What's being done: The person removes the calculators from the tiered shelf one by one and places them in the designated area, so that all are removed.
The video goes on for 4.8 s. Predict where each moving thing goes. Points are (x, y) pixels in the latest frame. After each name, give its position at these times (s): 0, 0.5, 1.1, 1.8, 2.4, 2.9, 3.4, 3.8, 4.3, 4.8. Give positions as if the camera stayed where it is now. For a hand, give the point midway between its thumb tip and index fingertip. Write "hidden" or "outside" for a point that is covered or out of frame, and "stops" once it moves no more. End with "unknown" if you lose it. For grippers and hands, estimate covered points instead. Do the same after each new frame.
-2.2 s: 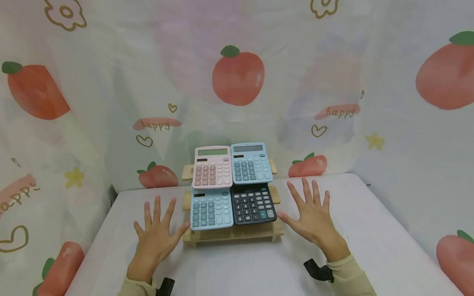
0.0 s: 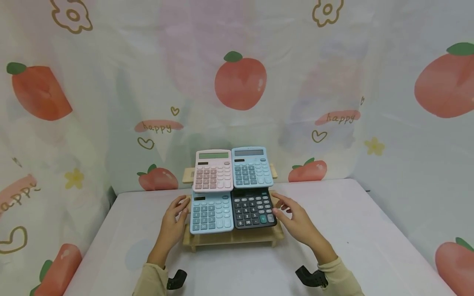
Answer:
black calculator: (253, 207) (252, 207) (253, 207) (256, 209) (260, 210) (268, 207) (277, 204) (285, 203) (294, 201) (302, 199)
right hand: (280, 202) (279, 201) (279, 201) (281, 201) (286, 203) (293, 202) (302, 199) (310, 199) (319, 198) (326, 196)

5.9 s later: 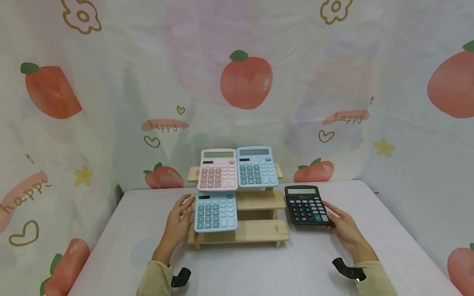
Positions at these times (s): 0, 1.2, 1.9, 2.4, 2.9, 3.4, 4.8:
right hand: (333, 206) (334, 206) (333, 205) (331, 201) (320, 197) (298, 201) (245, 209)

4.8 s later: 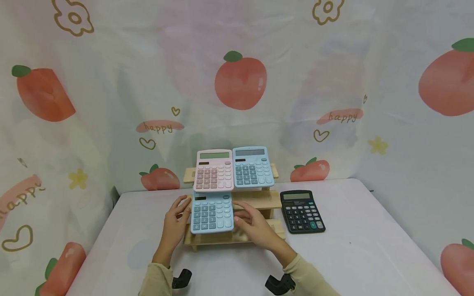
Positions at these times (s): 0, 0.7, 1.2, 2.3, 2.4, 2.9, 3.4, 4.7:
light blue calculator: (213, 210) (213, 211) (216, 211) (232, 216) (235, 216) (244, 214) (252, 215) (280, 208)
right hand: (241, 209) (239, 208) (244, 209) (261, 215) (262, 215) (272, 213) (280, 212) (305, 205)

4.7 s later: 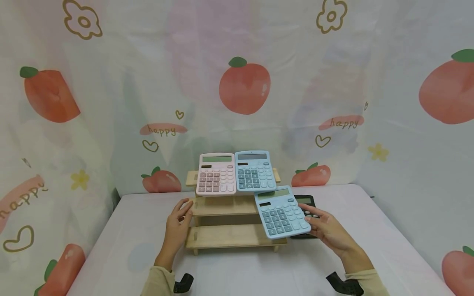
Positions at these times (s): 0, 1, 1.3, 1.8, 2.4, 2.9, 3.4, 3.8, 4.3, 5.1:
light blue calculator: (281, 212) (302, 206) (306, 204) (315, 204) (326, 205) (333, 206) (340, 211) (339, 214) stops
right hand: (307, 209) (327, 205) (333, 203) (342, 205) (354, 209) (363, 212) (369, 217) (367, 217) (371, 216) (368, 214)

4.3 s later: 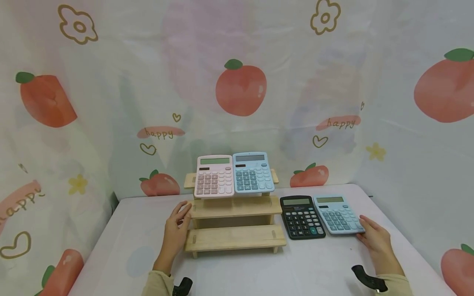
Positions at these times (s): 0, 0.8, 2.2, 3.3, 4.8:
right hand: (369, 216) (366, 213) (346, 200) (332, 200) (282, 182)

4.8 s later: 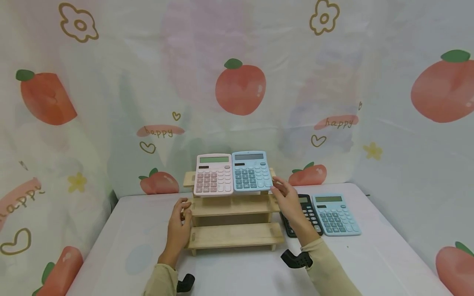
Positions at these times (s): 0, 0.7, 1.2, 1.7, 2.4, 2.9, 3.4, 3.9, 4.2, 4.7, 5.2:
light blue calculator: (252, 171) (252, 171) (252, 170) (253, 172) (256, 172) (262, 178) (270, 188) (279, 198) (287, 206) (298, 218) (309, 229)
right hand: (281, 181) (277, 178) (277, 178) (278, 179) (283, 181) (290, 186) (299, 197) (309, 206) (317, 215) (329, 228) (339, 241)

